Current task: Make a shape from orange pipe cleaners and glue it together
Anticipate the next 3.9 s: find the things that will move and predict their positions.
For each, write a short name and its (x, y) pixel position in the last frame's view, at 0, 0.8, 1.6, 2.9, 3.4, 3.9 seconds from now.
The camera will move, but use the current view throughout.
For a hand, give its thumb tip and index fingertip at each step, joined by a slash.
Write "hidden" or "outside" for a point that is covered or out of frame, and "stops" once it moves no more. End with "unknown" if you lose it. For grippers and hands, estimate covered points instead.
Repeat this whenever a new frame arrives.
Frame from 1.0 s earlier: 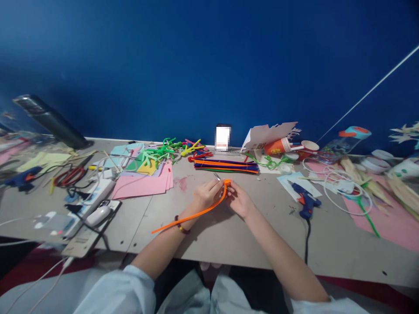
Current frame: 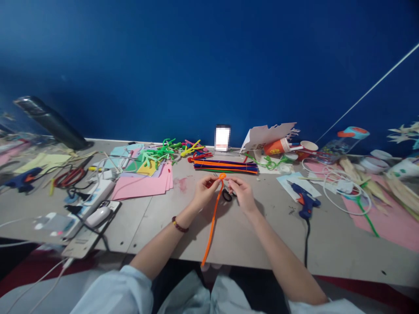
right hand: (229, 181)/(226, 180) (226, 183)/(222, 180) (225, 182)/(224, 183) (229, 178)/(228, 184) (224, 184)/(224, 186) (223, 187)/(222, 188)

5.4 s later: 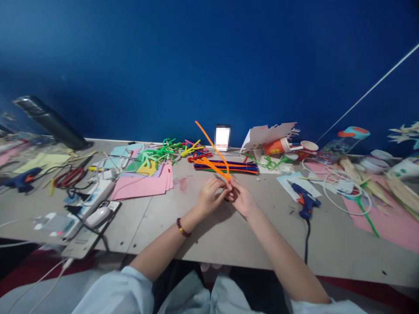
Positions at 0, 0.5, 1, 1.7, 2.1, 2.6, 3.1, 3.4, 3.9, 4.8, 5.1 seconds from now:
left hand: (228, 189)/(228, 188) (212, 182)/(217, 176) (220, 182)/(223, 180) (220, 182)/(222, 183) (219, 183)/(222, 183) (220, 184)/(222, 186) (221, 183)/(222, 184) (222, 184)/(225, 186) (224, 181)/(224, 184) (225, 182)/(227, 188) (226, 183)/(226, 190)
right hand: (230, 179)/(231, 185) (229, 179)/(228, 183) (223, 185)/(221, 187) (227, 181)/(228, 192) (223, 184)/(225, 187) (223, 185)/(226, 187) (225, 183)/(225, 183) (225, 184)/(225, 185) (225, 182)/(224, 180) stops

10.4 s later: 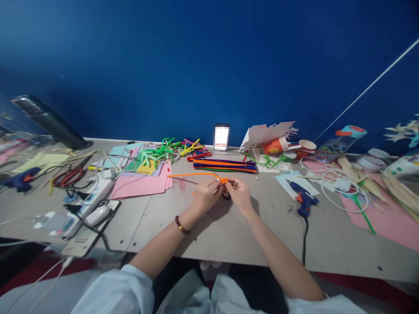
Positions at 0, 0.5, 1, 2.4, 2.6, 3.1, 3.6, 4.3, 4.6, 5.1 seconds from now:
right hand: (224, 181)/(224, 182) (225, 182)/(223, 185) (225, 180)/(224, 178) (225, 180)/(226, 180) (226, 182)/(227, 182) (225, 181)/(228, 185) (229, 177)/(227, 174) (226, 181)/(222, 177) stops

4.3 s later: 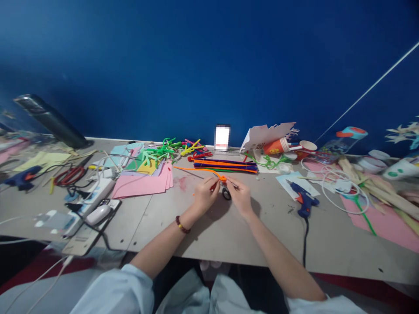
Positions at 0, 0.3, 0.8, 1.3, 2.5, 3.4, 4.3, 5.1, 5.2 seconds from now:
left hand: (219, 182)/(222, 182) (220, 181)/(223, 181) (221, 185)/(224, 183) (223, 185)/(225, 184) (225, 181)/(225, 185) (223, 181)/(223, 186) (228, 186)/(229, 188) stops

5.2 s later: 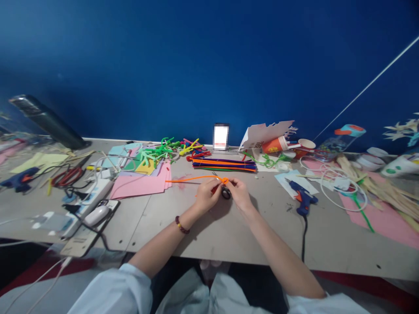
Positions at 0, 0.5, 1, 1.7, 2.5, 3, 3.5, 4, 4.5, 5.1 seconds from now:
twisted orange pipe cleaner: (223, 181) (220, 176) (213, 171) (216, 172) (226, 182) stops
left hand: (224, 185)/(226, 187) (221, 178)/(222, 183) (214, 173)/(216, 179) (215, 174)/(218, 177) (227, 183)/(227, 187) (228, 183)/(227, 187) (222, 181)/(223, 187) (223, 181)/(222, 189) (225, 181)/(226, 182) (223, 188)/(223, 189)

